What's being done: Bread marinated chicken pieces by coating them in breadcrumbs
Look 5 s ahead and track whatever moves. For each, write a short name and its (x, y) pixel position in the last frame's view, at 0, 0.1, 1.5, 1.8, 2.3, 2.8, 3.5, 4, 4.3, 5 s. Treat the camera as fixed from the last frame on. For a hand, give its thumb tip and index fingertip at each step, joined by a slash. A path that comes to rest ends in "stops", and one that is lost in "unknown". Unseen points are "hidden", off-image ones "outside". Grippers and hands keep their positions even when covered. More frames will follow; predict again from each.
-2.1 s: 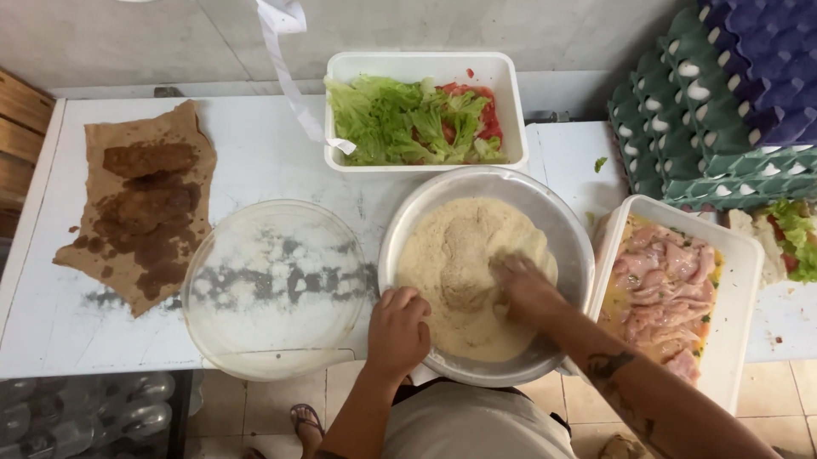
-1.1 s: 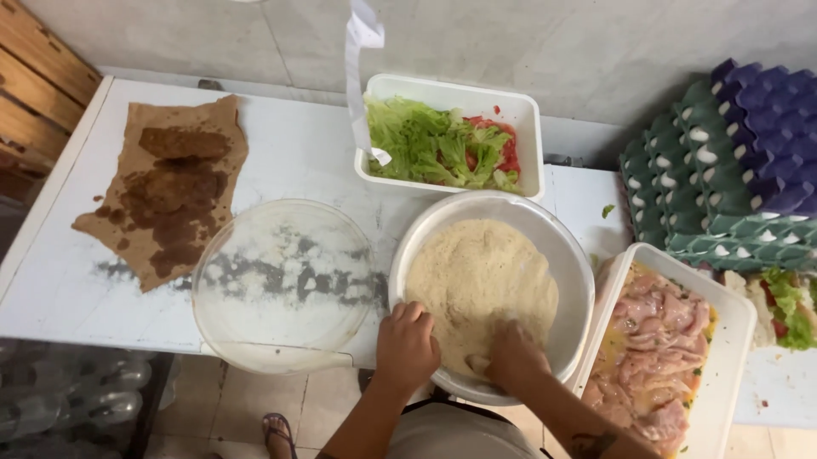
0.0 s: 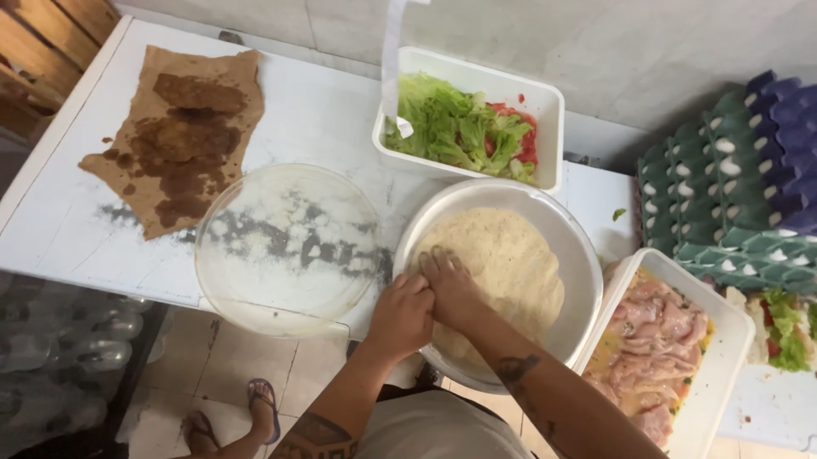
right hand: (424, 306)/(425, 279) (420, 303)/(427, 297) (449, 293)/(467, 251) (447, 285)/(459, 241) (464, 261)/(476, 221) (447, 294)/(461, 252) (456, 289)/(472, 231) (444, 285)/(469, 245) (470, 274)/(476, 234) (485, 269)/(490, 271)

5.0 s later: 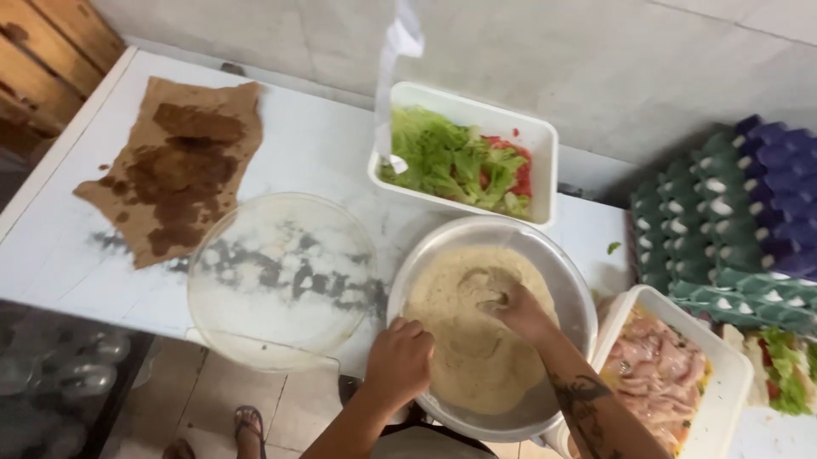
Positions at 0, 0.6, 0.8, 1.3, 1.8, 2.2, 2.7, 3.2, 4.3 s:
breaded chicken fillet: (483, 296) (501, 290) (499, 299) (519, 319) (484, 316) (484, 316) (475, 319) (481, 314) (512, 292)
right hand: (479, 305)/(484, 306) (498, 298)/(505, 279) (500, 309)/(507, 286) (511, 327)/(518, 303) (523, 337)/(517, 287) (533, 323)/(523, 328) (486, 306)/(482, 282) (483, 301)/(478, 272) (507, 298)/(505, 278)

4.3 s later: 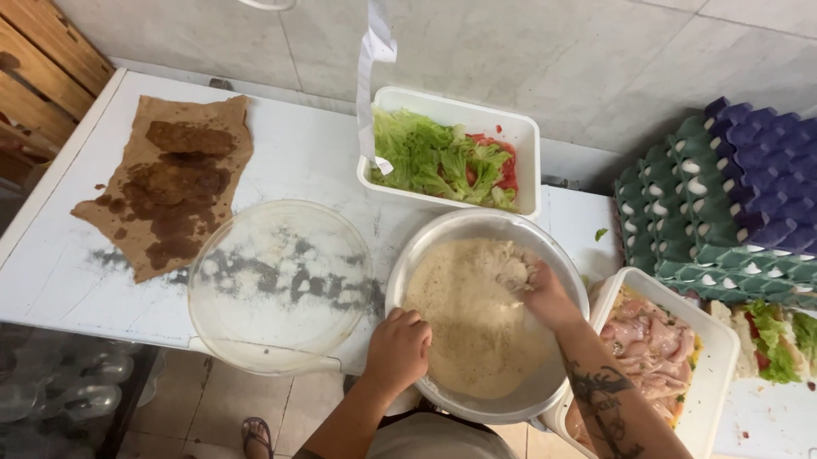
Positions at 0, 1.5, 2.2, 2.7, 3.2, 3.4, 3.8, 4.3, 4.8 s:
breaded chicken fillet: (503, 278) (432, 256) (257, 285) (267, 277) stops
marinated chicken fillet: hidden hidden hidden hidden hidden hidden hidden (614, 424) (698, 393)
left hand: (413, 339)/(419, 351) (346, 388)/(360, 379) outside/(251, 453) (286, 442)/(290, 429) (419, 385)/(409, 364) (445, 388)/(435, 360) (469, 385)/(455, 367) stops
right hand: (498, 284)/(495, 266) (434, 248)/(435, 227) (260, 261)/(250, 249) (333, 242)/(326, 236) (684, 379)/(667, 363) (694, 431)/(695, 402) (628, 437)/(596, 405) (604, 431)/(596, 425) (660, 388)/(661, 369)

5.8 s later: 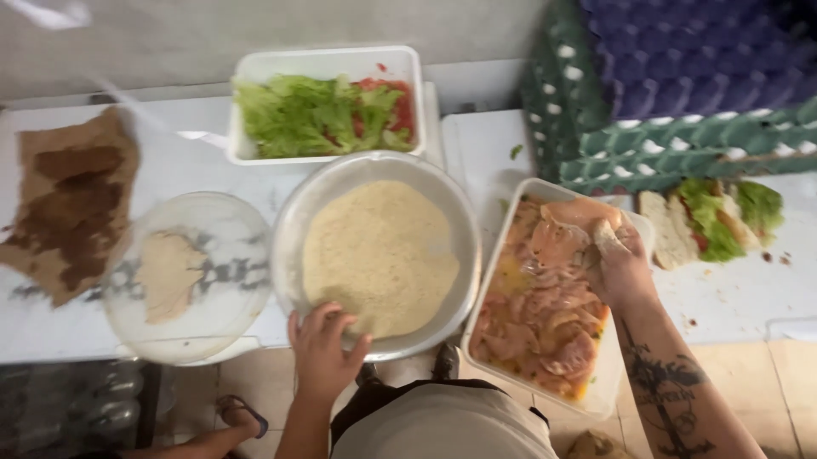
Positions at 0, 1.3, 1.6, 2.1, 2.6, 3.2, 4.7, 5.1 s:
marinated chicken fillet: (568, 229) (330, 259) (330, 259) (330, 259) (330, 259) (330, 259) hidden hidden
left hand: (368, 334)/(354, 323) (364, 366)/(339, 347) (364, 365)/(341, 344) (370, 364)/(345, 338) (370, 367)/(347, 343) (366, 370)/(348, 341) stops
right hand: (600, 218)/(590, 217) (337, 300)/(336, 292) (378, 233)/(387, 230) (401, 317)/(416, 271) (392, 259)/(410, 220) (341, 327)/(340, 330) (360, 263)/(365, 222) (347, 267)/(355, 224)

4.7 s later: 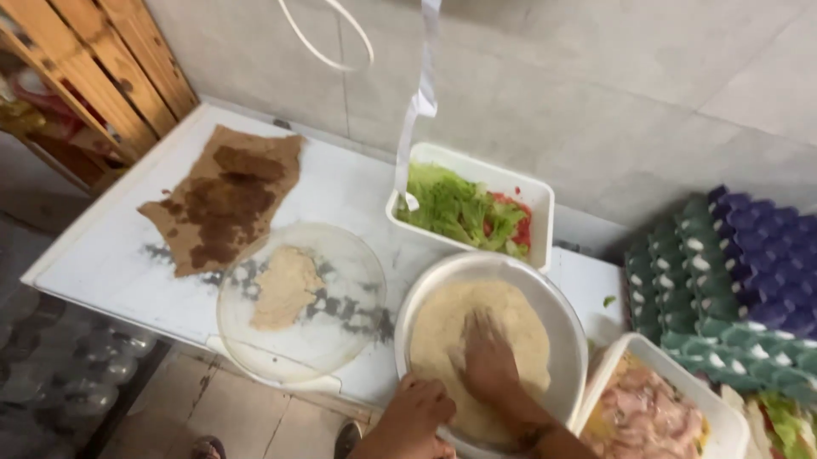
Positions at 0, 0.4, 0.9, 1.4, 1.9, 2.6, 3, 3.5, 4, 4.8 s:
marinated chicken fillet: hidden hidden hidden (490, 334) (491, 306) (484, 337) (484, 337) (484, 337) (484, 337) hidden
left hand: (444, 456)/(446, 422) outside/(446, 428) outside/(444, 429) outside/(448, 429) outside/(447, 426) outside/(454, 401) outside/(449, 411) (458, 457)/(447, 419) outside/(452, 422) outside/(453, 423)
right hand: (452, 351)/(470, 315) (445, 350)/(462, 314) (470, 348)/(475, 308) (500, 336)/(509, 331) (526, 361)/(507, 342) (443, 403)/(425, 336) (458, 395)/(458, 363) (501, 321)/(497, 315) (502, 410)/(507, 360) (496, 379)/(493, 367)

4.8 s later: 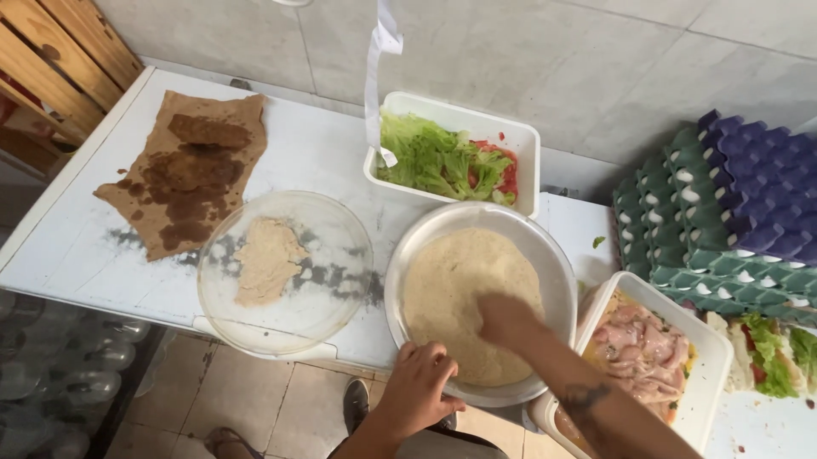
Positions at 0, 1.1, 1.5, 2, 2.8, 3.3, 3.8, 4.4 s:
right hand: (488, 328)/(485, 317) (488, 273)/(505, 240) (445, 306)/(455, 264) (448, 305)/(457, 260) (457, 294)/(462, 259) (451, 287)/(467, 249) (455, 301)/(468, 269) (460, 295)/(467, 274)

